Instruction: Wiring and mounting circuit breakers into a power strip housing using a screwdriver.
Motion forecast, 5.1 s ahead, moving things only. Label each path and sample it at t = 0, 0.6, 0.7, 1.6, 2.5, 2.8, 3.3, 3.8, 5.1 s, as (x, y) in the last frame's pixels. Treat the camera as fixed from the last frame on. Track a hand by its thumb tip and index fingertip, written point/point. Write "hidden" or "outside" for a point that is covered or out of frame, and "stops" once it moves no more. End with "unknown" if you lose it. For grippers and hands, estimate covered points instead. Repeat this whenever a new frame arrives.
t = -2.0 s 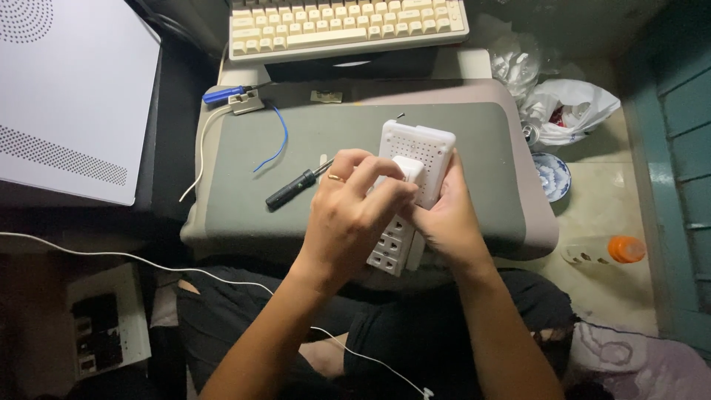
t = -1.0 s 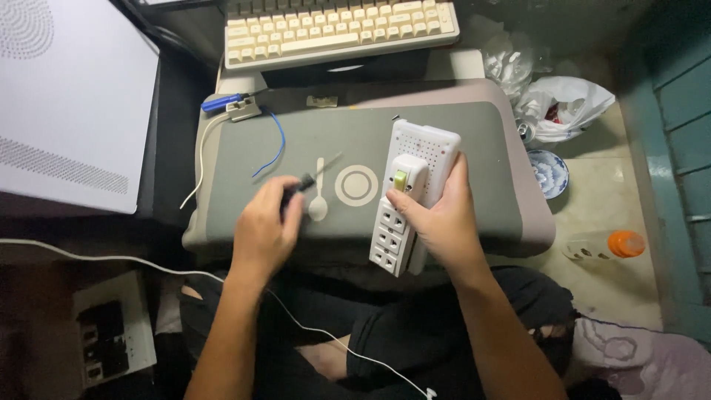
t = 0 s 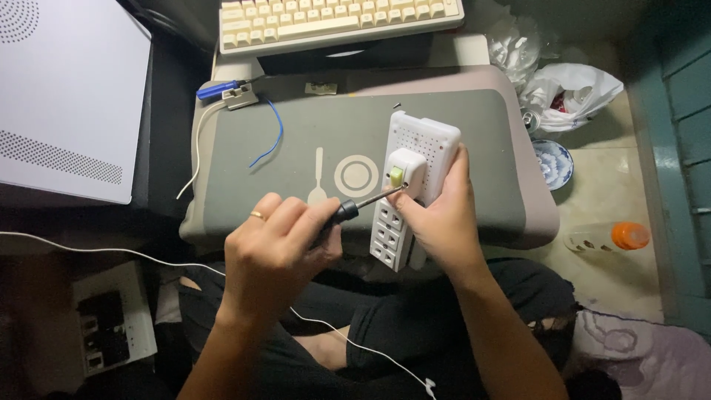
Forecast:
left hand: (335, 220)/(338, 207) (342, 228)/(345, 214) (344, 228)/(342, 216) (333, 231)/(325, 191) (340, 230)/(335, 196) (339, 233)/(341, 198) (340, 226)/(334, 191) (337, 224)/(331, 187) (346, 231)/(341, 194)
right hand: (386, 192)/(432, 145) (394, 193)/(437, 156) stops

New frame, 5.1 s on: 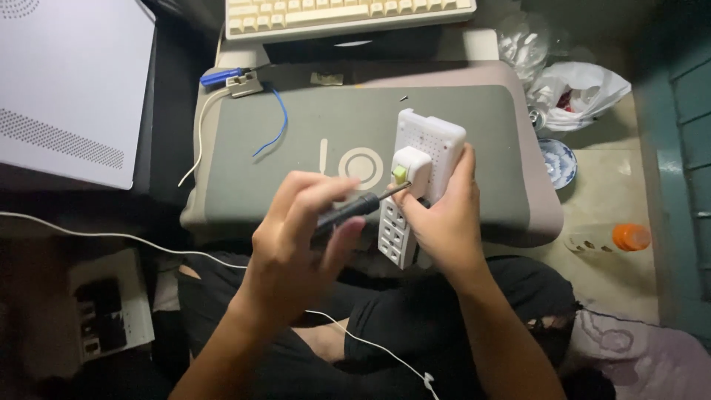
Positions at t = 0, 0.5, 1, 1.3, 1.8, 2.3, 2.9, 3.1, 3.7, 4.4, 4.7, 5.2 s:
white power strip board with sockets and green switch: (416, 188) (417, 188) (418, 188) (419, 188) (427, 181) (418, 181) (402, 188) (395, 198) (380, 226) (385, 226) (382, 233) (389, 227)
black screwdriver: (360, 206) (353, 203) (347, 203) (345, 206) (294, 170) (228, 89) stops
cream fuse holder with blue and white wires: (243, 84) (243, 84) (243, 84) (243, 84) (243, 84) (245, 88) (261, 127) (288, 143) (290, 155) (320, 173) (359, 174) (341, 171)
left hand: (355, 223)/(350, 185) (353, 221)/(358, 177) (361, 216)/(361, 177) (351, 211)/(355, 182) (297, 176)/(293, 162) (261, 101)/(249, 90) (260, 121)/(293, 109) (285, 135)/(313, 144) (319, 142)/(312, 137) (344, 167)/(333, 167) (356, 172)/(348, 176) (371, 175)/(347, 156)
right hand: (398, 188)/(441, 155) (400, 187)/(442, 149) (400, 188)/(441, 154) (400, 188)/(439, 145) (417, 154)/(425, 132) (407, 165)/(429, 131) (386, 184)/(414, 125) (378, 199)/(400, 133) (364, 233)/(363, 162) (364, 229)/(368, 156) (361, 234)/(369, 150) (370, 219)/(374, 149)

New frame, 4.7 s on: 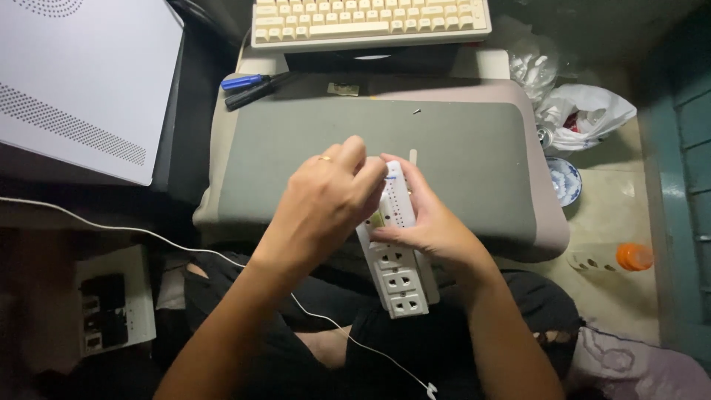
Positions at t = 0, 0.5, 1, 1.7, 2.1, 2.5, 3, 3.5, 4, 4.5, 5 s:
white power strip board with sockets and green switch: (393, 238) (402, 232) (398, 245) (403, 240) (404, 235) (400, 238) (400, 239) (402, 243) (405, 240) (411, 237) (410, 247)
cream fuse holder with blue and white wires: (380, 178) (368, 173) (392, 190) (405, 185) (398, 181) (396, 183) (393, 184) (396, 185) (401, 183) (402, 185) (400, 194)
left hand: (373, 177)/(366, 180) (388, 181)/(367, 161) (406, 198)/(406, 188) (342, 219)/(339, 214) (320, 212)/(327, 209) (355, 186)/(361, 180) (368, 193)/(368, 179) (373, 199)/(368, 195) (365, 202)/(362, 212) (366, 190)/(363, 206) (365, 194)/(363, 204)
right hand: (374, 237)/(384, 157) (385, 223)/(390, 156) (382, 221)/(382, 168) (427, 168)/(392, 163) (425, 173)/(396, 168) (421, 172)/(387, 169) (416, 178)/(385, 164) (420, 176)/(384, 166) (425, 175)/(392, 168) (433, 172)/(401, 171) (426, 180)/(392, 177)

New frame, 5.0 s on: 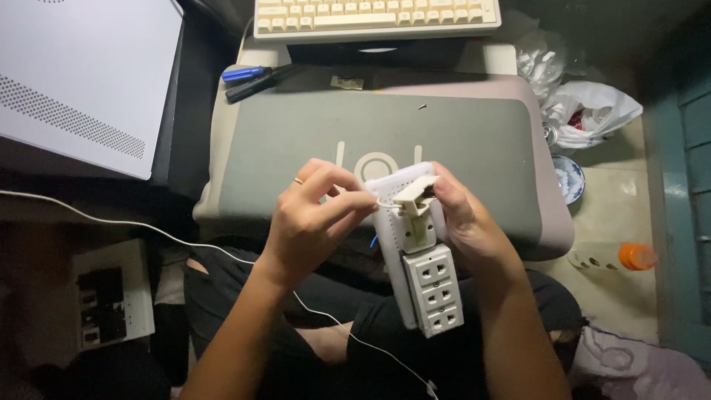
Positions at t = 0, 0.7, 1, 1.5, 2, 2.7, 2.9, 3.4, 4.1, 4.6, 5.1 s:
white power strip board with sockets and green switch: (417, 247) (413, 240) (411, 242) (424, 233) (449, 218) (439, 231) (437, 232) (439, 233) (435, 235) (434, 221) (433, 223)
black screwdriver: (256, 86) (256, 86) (256, 86) (256, 86) (256, 86) (256, 86) (256, 86) (256, 86) (256, 86) (269, 85) (277, 106)
cream fuse holder with blue and white wires: (414, 196) (403, 193) (402, 195) (416, 181) (445, 168) (430, 177) (429, 178) (433, 179) (422, 183) (430, 167) (428, 170)
small metal screw: (422, 107) (422, 107) (422, 107) (422, 107) hidden hidden hidden hidden (417, 186) (426, 169) (424, 172)
left hand: (372, 193)/(371, 204) (370, 190)/(369, 195) (388, 205)/(393, 193) (387, 176)/(391, 163) (417, 103)/(420, 109) (418, 183)/(409, 184) (412, 169)/(410, 185) (421, 170)/(409, 178) (347, 157)/(361, 153) (266, 101)/(252, 85) (270, 118)/(269, 103)
right hand: (434, 179)/(399, 175) (414, 189)/(405, 170) (411, 195)/(401, 174) (431, 175)/(420, 164) (461, 160)/(451, 150) (435, 174)/(427, 164) (430, 183)/(421, 171) (435, 180)/(427, 169) (439, 175)/(423, 169) (445, 163)/(436, 161) (441, 162)/(432, 159)

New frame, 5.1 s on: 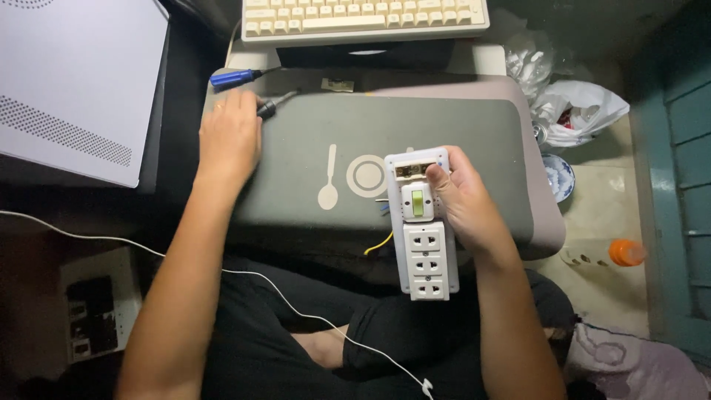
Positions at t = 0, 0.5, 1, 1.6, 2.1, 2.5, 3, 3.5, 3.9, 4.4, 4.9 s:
white power strip board with sockets and green switch: (423, 222) (409, 232) (407, 232) (407, 233) (408, 234) stops
black screwdriver: (264, 109) (284, 161) (331, 187) (344, 193) (350, 191) (347, 196) hidden hidden hidden (376, 200) hidden
cream fuse holder with blue and white wires: (417, 170) (396, 181) (394, 182) (394, 181) (395, 181) (392, 182) (394, 182) (398, 182) (401, 179) stops
small metal screw: (413, 171) (392, 183) (389, 184) (390, 183) (392, 184) (390, 185) hidden hidden hidden hidden hidden
left hand: (257, 122)/(256, 107) (288, 164)/(267, 140) (338, 199)/(305, 164) (356, 198)/(335, 167) (362, 197)/(343, 173) (359, 202)/(339, 179) (373, 208)/(379, 194) (379, 209)/(393, 197) (374, 201)/(403, 188) (392, 200)/(428, 192) (398, 224)/(428, 201)
right hand: (429, 162)/(421, 158) (411, 177)/(401, 168) (407, 175)/(398, 169) (407, 176)/(397, 171) (406, 179)/(397, 173) (404, 177)/(395, 172) (404, 178)/(397, 172) (406, 177)/(398, 174) (407, 178)/(398, 178) (400, 176)/(396, 182) (407, 173)/(402, 181)

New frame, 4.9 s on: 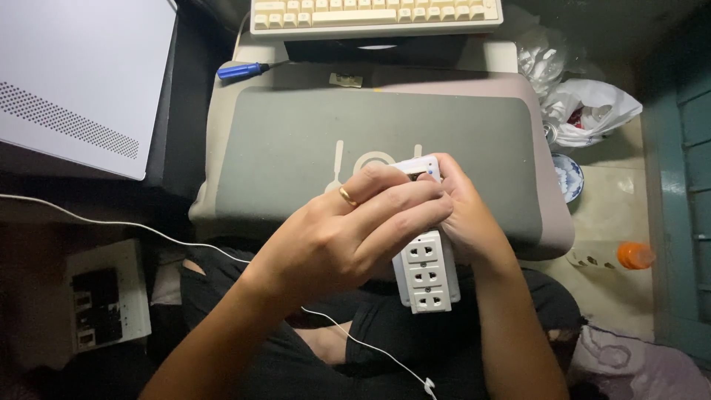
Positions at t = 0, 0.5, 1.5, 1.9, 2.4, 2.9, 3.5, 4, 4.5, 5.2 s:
white power strip board with sockets and green switch: (420, 236) (420, 235) (419, 237) (419, 234) (418, 234) (417, 234) (420, 232) (421, 231) (418, 229) (433, 218)
cream fuse holder with blue and white wires: (416, 173) hidden hidden hidden hidden hidden hidden hidden hidden (442, 152)
left hand: (416, 220)/(447, 198) (415, 201)/(449, 176) (451, 201)/(427, 180) (412, 188)/(448, 160) (441, 191)/(440, 143) (399, 197)/(462, 168) (400, 182)/(436, 157) (404, 199)/(467, 170) (397, 192)/(437, 166) (270, 124)/(279, 113)
right hand: (419, 170)/(414, 177) (402, 186)/(415, 176) (409, 185)/(411, 173) (409, 182)/(410, 169) (410, 174)/(406, 162) (412, 174)/(407, 161) (419, 172)/(422, 174) (420, 173)/(413, 163) (427, 167)/(420, 168) (473, 148)/(439, 152)

